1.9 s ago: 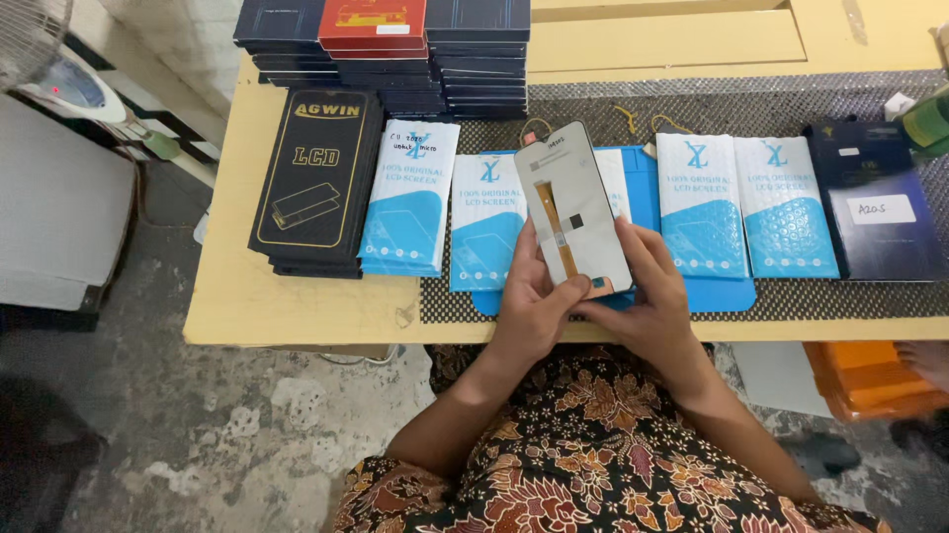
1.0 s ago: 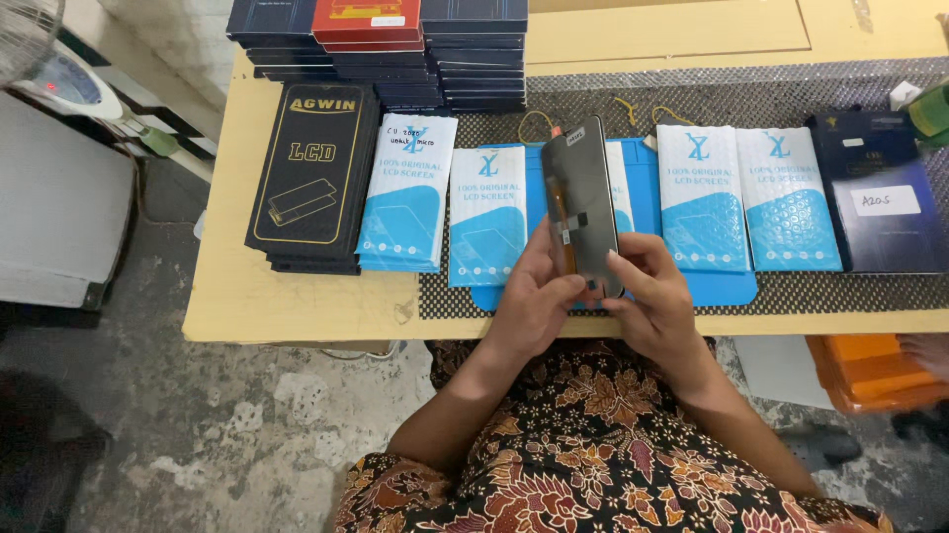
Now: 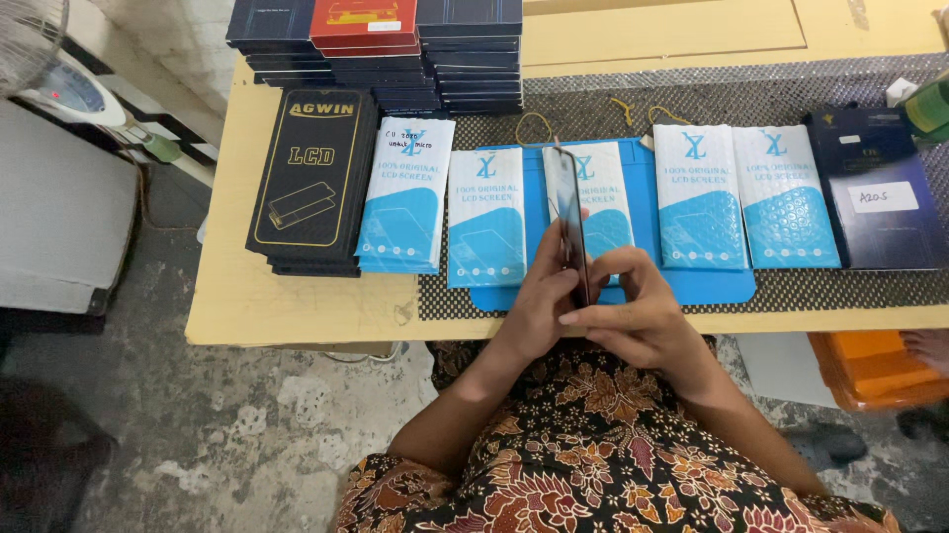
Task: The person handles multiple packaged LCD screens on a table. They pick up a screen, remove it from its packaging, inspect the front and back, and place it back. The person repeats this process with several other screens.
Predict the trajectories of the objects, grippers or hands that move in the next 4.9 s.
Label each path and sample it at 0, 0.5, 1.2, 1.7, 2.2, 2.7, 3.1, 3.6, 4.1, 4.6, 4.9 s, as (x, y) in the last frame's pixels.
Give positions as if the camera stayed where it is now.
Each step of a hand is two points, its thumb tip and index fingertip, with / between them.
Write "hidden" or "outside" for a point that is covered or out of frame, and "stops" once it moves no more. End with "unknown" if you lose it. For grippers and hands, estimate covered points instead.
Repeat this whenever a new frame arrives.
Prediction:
phone LCD screen with orange flex cable: (568, 222) (604, 238) (625, 285) (629, 298) (629, 303) (627, 302) (616, 286) (637, 308) (646, 338) stops
left hand: (575, 271)/(573, 208) (592, 286)/(588, 218) (603, 334)/(599, 242) (600, 344)/(597, 256) (599, 347)/(600, 256) (602, 342)/(608, 256) (600, 322)/(602, 236) (611, 340)/(628, 272) (612, 355)/(636, 285) (610, 358)/(629, 283) (615, 359)/(643, 289)
right hand: (590, 335)/(567, 319) (599, 318)/(580, 315) (615, 322)/(608, 339) (654, 341)/(638, 339) (652, 365)/(639, 315) (651, 359)/(637, 307) (611, 345)/(657, 272) (687, 353)/(714, 281) (688, 321)/(703, 247) (692, 320)/(637, 294) (711, 348)/(647, 305)

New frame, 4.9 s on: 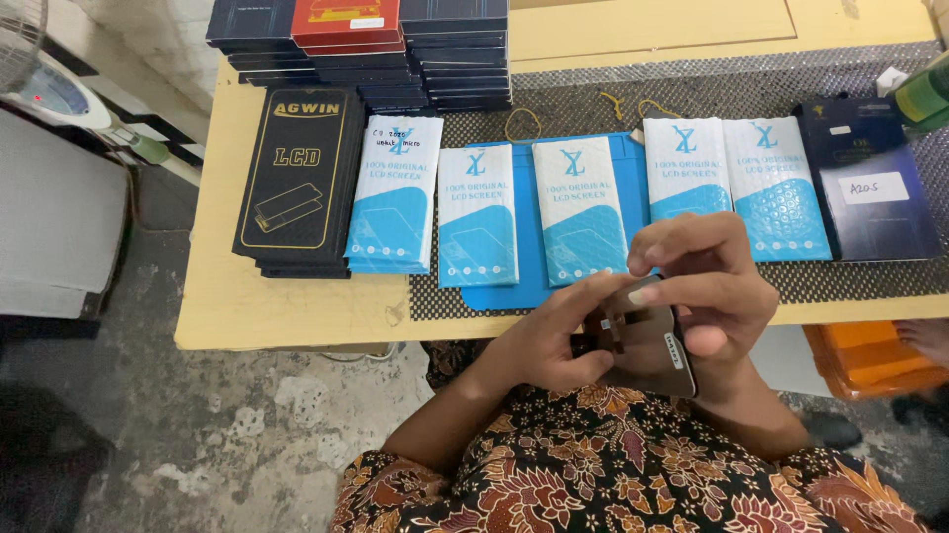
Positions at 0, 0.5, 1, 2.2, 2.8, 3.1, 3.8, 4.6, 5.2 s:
phone LCD screen with orange flex cable: (645, 336) (623, 243) (603, 260) (630, 255) (651, 245) (654, 238) (633, 230) (617, 248) (611, 257)
left hand: (610, 353)/(638, 283) (598, 278)/(595, 234) (553, 283)/(529, 211) (616, 321)/(632, 263) (635, 328)/(668, 307) (640, 337)/(668, 329) (584, 299)/(592, 265) (586, 314)/(589, 294) (623, 331)/(657, 359)
right hand: (706, 342)/(641, 300) (624, 257)/(627, 249) (621, 267)/(615, 259) (635, 263)/(612, 242) (638, 247)/(628, 196) (645, 245)/(630, 189) (639, 249)/(637, 213) (623, 265)/(627, 256) (622, 268)/(611, 254)

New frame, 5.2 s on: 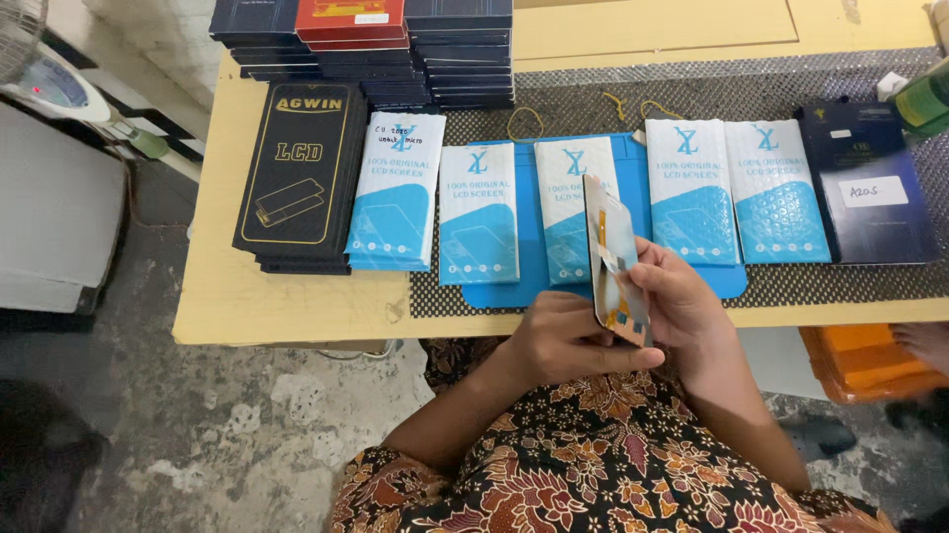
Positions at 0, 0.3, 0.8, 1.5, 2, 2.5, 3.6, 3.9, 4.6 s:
phone LCD screen with orange flex cable: (615, 259) (616, 251) (658, 237) (707, 213) (743, 204) (753, 205) (769, 214) (816, 207) (698, 182)
white and blue bubble sleeve: (572, 207) (572, 207) (572, 207) (572, 207) (585, 206) (581, 219) (600, 257) (629, 258) (579, 264)
left hand: (628, 333)/(662, 362) (623, 329)/(647, 350) (616, 293)/(611, 230) (651, 277)/(669, 257) (669, 306)/(644, 210) (634, 291)/(630, 221) (623, 297)/(610, 202) (636, 306)/(613, 183) (581, 304)/(592, 220)
right hand: (626, 270)/(614, 256) (627, 254)/(622, 243) (659, 265)/(675, 249) (677, 304)/(663, 240) (728, 239)/(729, 231) (747, 239)/(756, 224) (765, 247)/(770, 212) (811, 243)/(811, 206) (680, 224)/(684, 200)

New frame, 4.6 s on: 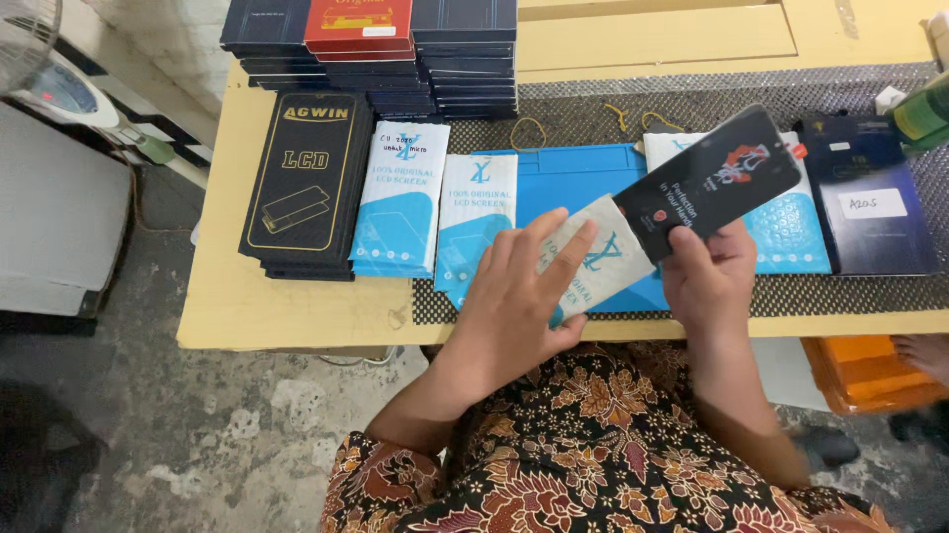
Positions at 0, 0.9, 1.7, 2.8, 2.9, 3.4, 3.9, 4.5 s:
white and blue bubble sleeve: (578, 269) (593, 258) (708, 178) (698, 197) stops
white and blue bubble sleeve: (476, 219) (476, 219) (476, 219) (476, 219) (476, 219) (468, 222) (511, 236) (551, 254)
left hand: (580, 309)/(591, 226) (603, 304)/(593, 205) (696, 327)/(682, 231) (597, 317)/(591, 254) (564, 306)/(546, 243) (518, 273)/(522, 241) (514, 313)/(553, 284) (540, 315)/(535, 242)
right hand: (680, 231)/(683, 207) (659, 282)/(671, 213) (729, 242)/(771, 193) (708, 236)/(720, 215) (676, 241)/(682, 217) (555, 289)/(545, 256) (582, 260)/(590, 202) (608, 250)/(615, 223)

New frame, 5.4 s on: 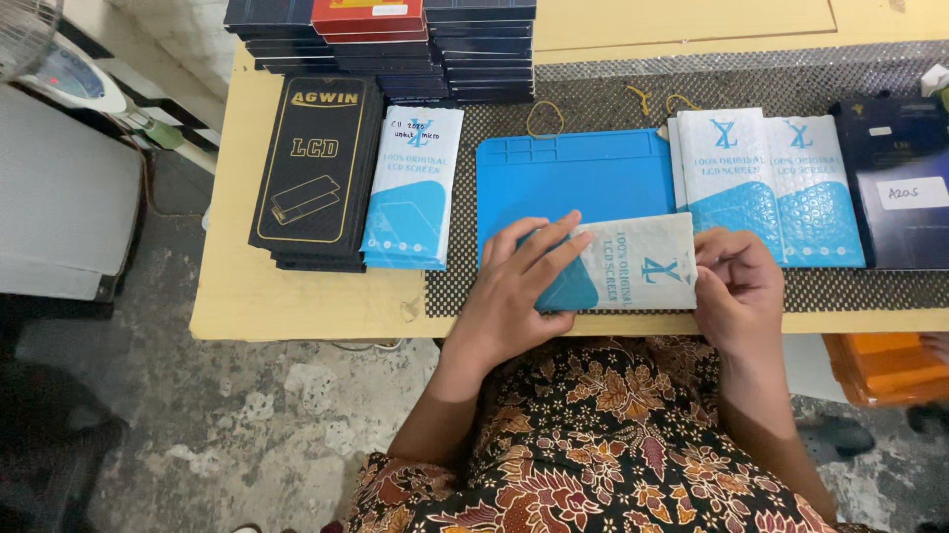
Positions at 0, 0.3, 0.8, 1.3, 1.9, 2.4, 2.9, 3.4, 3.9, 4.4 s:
white and blue bubble sleeve: (608, 264) (609, 261) (618, 280) (613, 266) (585, 234) (571, 236) (549, 217) (533, 223) (515, 214) (483, 204)
black phone LCD screen: hidden hidden hidden (715, 267) (808, 236) (744, 263) (706, 287) (700, 285) stops
printed protective film: hidden hidden hidden (723, 267) (808, 236) (744, 263) (706, 287) (700, 285) stops
left hand: (569, 310)/(588, 238) (568, 304)/(578, 239) (578, 313)/(595, 260) (575, 304)/(587, 242) (578, 288)/(556, 221) (576, 280)/(538, 265) (556, 263)/(531, 257) (541, 309)/(559, 239) (526, 305)/(556, 246) (539, 280)/(533, 235)
right hand: (695, 266)/(704, 263) (692, 260)/(684, 247) (657, 294)/(643, 268) (769, 268)/(749, 270) (882, 258)/(863, 257) (823, 268)/(810, 281) (786, 284)/(763, 287) (781, 281)/(761, 285) (783, 280)/(760, 287) (781, 276)/(759, 293)

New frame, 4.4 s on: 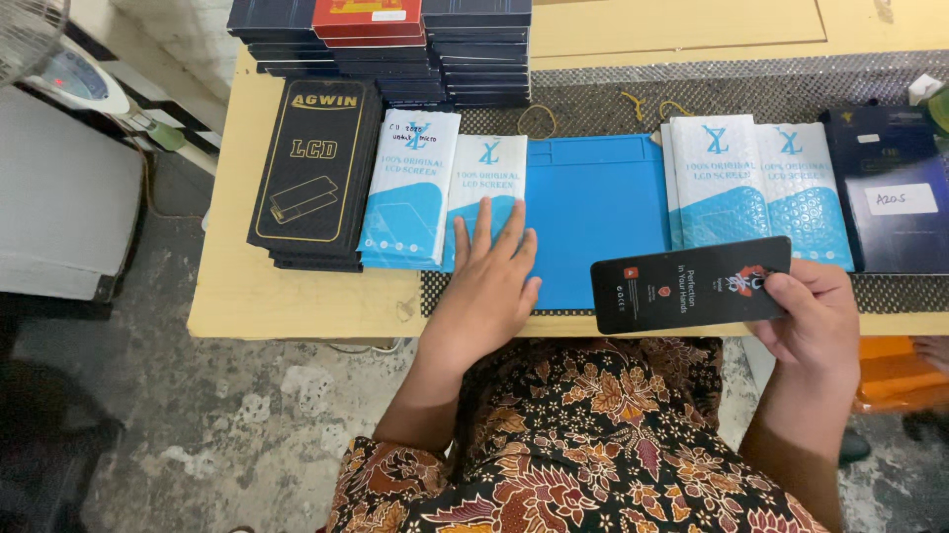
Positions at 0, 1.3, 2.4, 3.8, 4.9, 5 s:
black phone LCD screen: (691, 284) (635, 206) (592, 186) (597, 212) stops
printed protective film: (691, 284) (635, 206) (619, 305) (608, 284) stops
left hand: (538, 279)/(533, 235) (608, 297)/(605, 273) (587, 288)/(581, 263) (524, 266)/(502, 221) (524, 265)/(506, 220) (525, 266)/(509, 223)
right hand: (776, 277)/(755, 294) (681, 141)/(691, 140) (675, 352)/(679, 348) (707, 273)/(704, 278) stops

